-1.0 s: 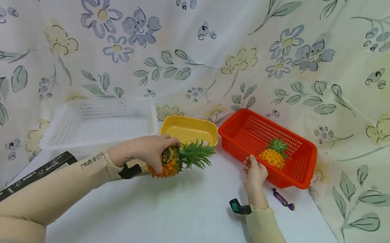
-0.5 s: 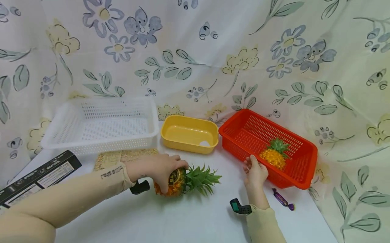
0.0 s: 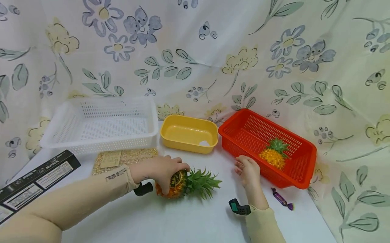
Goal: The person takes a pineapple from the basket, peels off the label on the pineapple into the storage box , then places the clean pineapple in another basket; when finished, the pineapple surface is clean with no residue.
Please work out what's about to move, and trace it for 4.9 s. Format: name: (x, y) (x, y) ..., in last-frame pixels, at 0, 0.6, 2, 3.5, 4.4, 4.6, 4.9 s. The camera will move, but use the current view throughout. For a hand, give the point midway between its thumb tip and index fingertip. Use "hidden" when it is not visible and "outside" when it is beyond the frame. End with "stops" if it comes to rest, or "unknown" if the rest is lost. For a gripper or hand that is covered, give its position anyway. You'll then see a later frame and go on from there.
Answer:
pineapple: (182, 184) (183, 182) (192, 166) stops
round sticker label: (175, 179) (176, 178) (188, 158) (189, 157) (192, 120) (188, 128) (183, 140)
left hand: (177, 182) (177, 177) (181, 161) stops
right hand: (238, 157) (199, 181) (211, 167) (192, 152) (196, 123) (194, 123) (190, 126)

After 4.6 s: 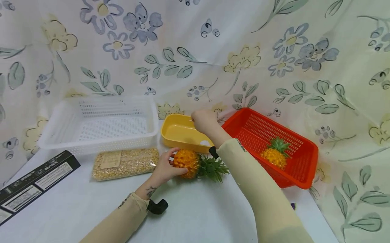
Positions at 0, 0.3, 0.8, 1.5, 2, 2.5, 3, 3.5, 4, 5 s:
pineapple: (194, 165) (194, 165) (194, 166) (189, 164) (191, 166) (191, 165) (191, 165) (190, 180) (194, 185) (185, 180)
round sticker label: (190, 128) (184, 140) stops
left hand: (183, 160) (184, 160) (183, 160) (183, 159) (141, 145) (96, 142) (90, 141) stops
right hand: (196, 123) (191, 126) (185, 136) (184, 164) (178, 163) (177, 163) (175, 166) (180, 191) (194, 199) (180, 182)

